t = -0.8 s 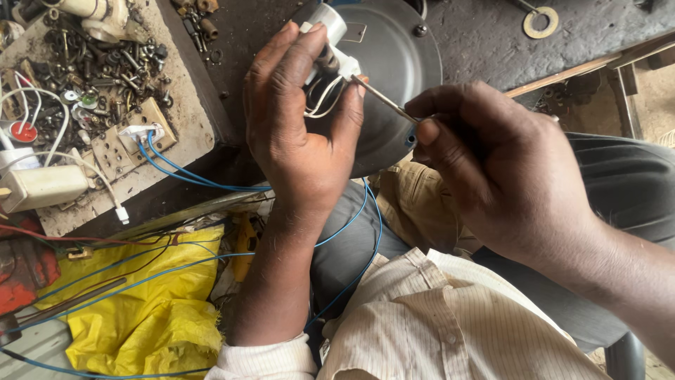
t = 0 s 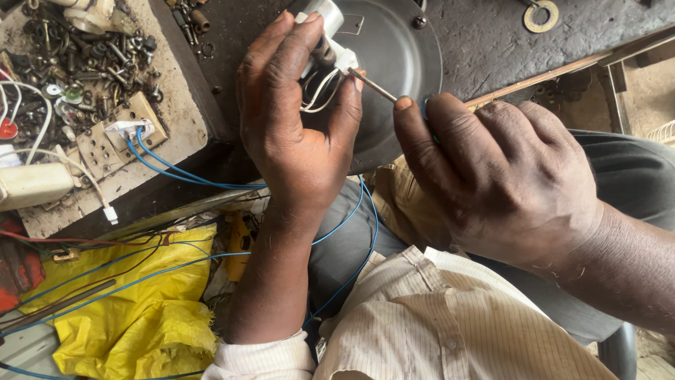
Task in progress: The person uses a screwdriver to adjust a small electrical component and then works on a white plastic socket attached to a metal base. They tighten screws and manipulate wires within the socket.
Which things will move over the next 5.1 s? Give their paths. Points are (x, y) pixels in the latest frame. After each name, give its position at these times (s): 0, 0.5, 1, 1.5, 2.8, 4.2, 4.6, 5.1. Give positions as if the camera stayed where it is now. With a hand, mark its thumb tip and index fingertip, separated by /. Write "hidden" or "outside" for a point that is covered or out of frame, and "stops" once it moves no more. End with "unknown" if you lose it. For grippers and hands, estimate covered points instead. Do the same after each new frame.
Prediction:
green-handled screwdriver: (403, 104) (403, 105) (411, 108) (428, 118) (467, 59) (397, 145) outside outside
left hand: (354, 77)/(312, 35) (353, 77)/(313, 33) (353, 79)/(314, 29) (311, 98)/(290, 51) (343, 133)/(340, 118) (338, 128)/(343, 112) (337, 127)/(338, 112) (342, 133)/(341, 116)
right hand: (429, 154)/(405, 98) (414, 138)/(407, 102) (417, 134)/(410, 104) (429, 146)/(442, 92) (413, 90)/(432, 44) (378, 130)/(379, 94) outside (409, 11)/outside

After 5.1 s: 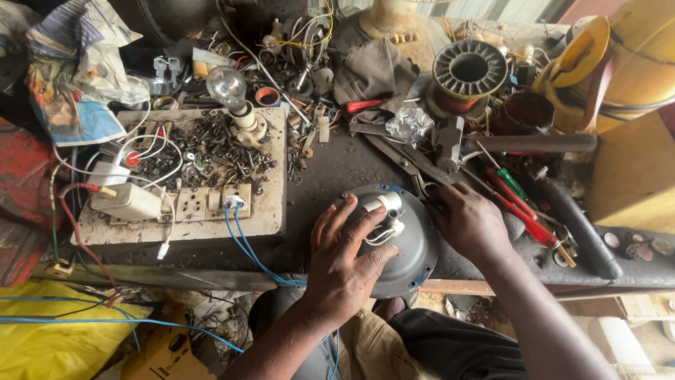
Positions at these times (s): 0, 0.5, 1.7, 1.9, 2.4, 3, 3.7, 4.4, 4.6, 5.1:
large metal scissors: (408, 168) (419, 187) (449, 318) (440, 328) (446, 332) (445, 331) (429, 352) (443, 327) (456, 370) (468, 243)
left hand: (383, 259)/(390, 249) (390, 262)/(390, 254) (449, 346)/(444, 302) (455, 353)/(461, 329) (458, 352)/(465, 324) (445, 350)/(462, 314) outside/(452, 350) (341, 270)/(342, 274) (343, 258)/(334, 255) (351, 260)/(346, 257)
right hand: (430, 211)/(436, 198) (449, 220)/(450, 217) outside outside (470, 359)/(480, 339) (460, 349)/(465, 338) outside outside outside (438, 295)/(432, 294)

